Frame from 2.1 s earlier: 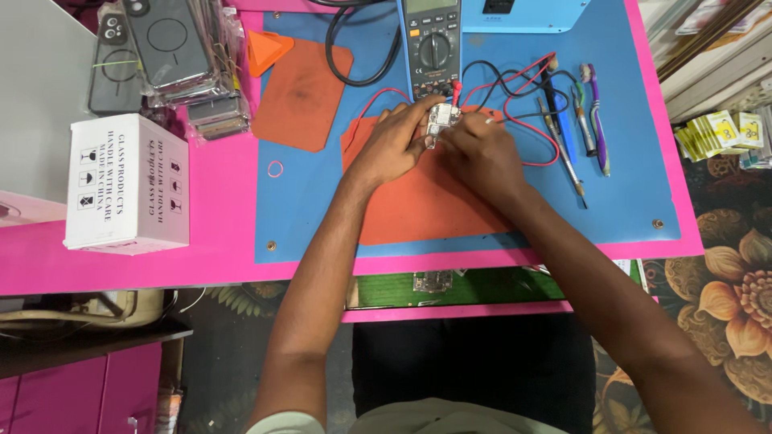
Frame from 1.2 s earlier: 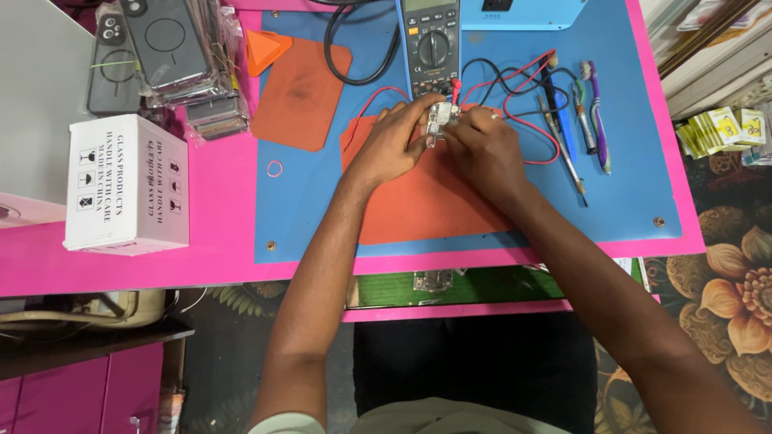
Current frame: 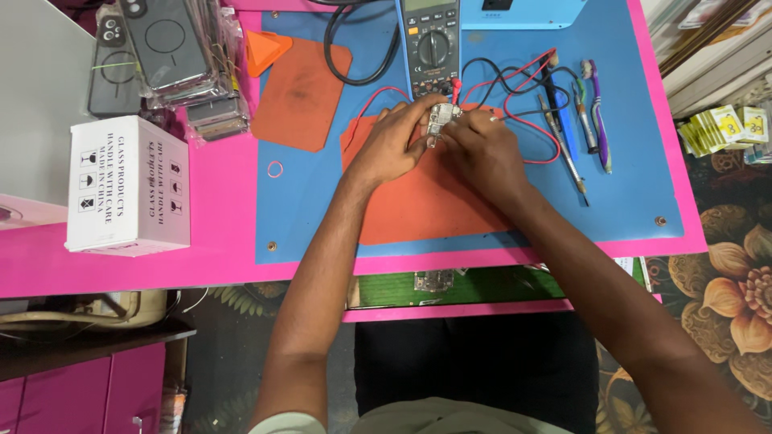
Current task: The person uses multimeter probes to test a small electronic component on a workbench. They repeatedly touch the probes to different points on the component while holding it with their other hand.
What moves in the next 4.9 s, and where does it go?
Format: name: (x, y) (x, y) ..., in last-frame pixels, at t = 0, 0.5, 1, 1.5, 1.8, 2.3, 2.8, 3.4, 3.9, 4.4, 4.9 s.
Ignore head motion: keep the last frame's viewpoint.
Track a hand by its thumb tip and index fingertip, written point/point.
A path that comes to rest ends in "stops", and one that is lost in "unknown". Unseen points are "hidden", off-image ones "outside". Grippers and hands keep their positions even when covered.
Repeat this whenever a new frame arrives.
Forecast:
small phone circuit board: (442, 121) (442, 121) (442, 121) (442, 120) (434, 120) (428, 122) (429, 126) stops
left hand: (428, 144)/(442, 98) (423, 145)/(443, 100) (423, 144)/(444, 99) (424, 145)/(442, 98) (429, 135)/(430, 98) (430, 131)/(437, 97) (436, 140)/(424, 103) (426, 140)/(436, 104) (424, 141)/(437, 106) (420, 138)/(445, 114) (422, 140)/(444, 116)
right hand: (447, 139)/(446, 131) (450, 134)/(448, 128) (450, 138)/(447, 128) (449, 142)/(448, 132) (453, 131)/(454, 127) (459, 124)/(459, 118) (457, 126)/(459, 120) (449, 147)/(446, 139) (450, 150)/(443, 141) (448, 151)/(445, 142) (449, 139)/(449, 135)

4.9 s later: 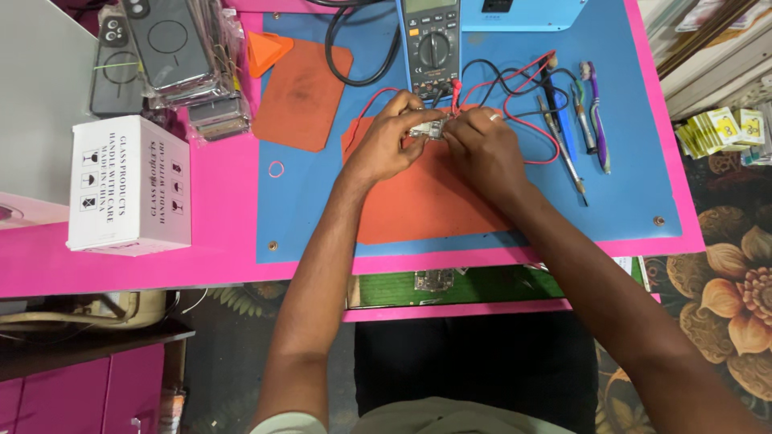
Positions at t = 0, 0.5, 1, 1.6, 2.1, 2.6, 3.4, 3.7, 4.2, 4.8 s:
thin metal probe tool: (468, 127) (468, 128) (467, 128) (465, 126) (458, 119) (455, 121) (458, 117) (455, 120) (456, 118) (453, 131)
left hand: (422, 139)/(444, 115) (422, 141)/(447, 110) (424, 142)/(443, 113) (430, 137)/(433, 113) (431, 141)/(428, 116) (434, 142)/(428, 118) (434, 141)/(425, 119) (433, 142)/(425, 119) (433, 141)/(425, 120) (448, 141)/(433, 116)

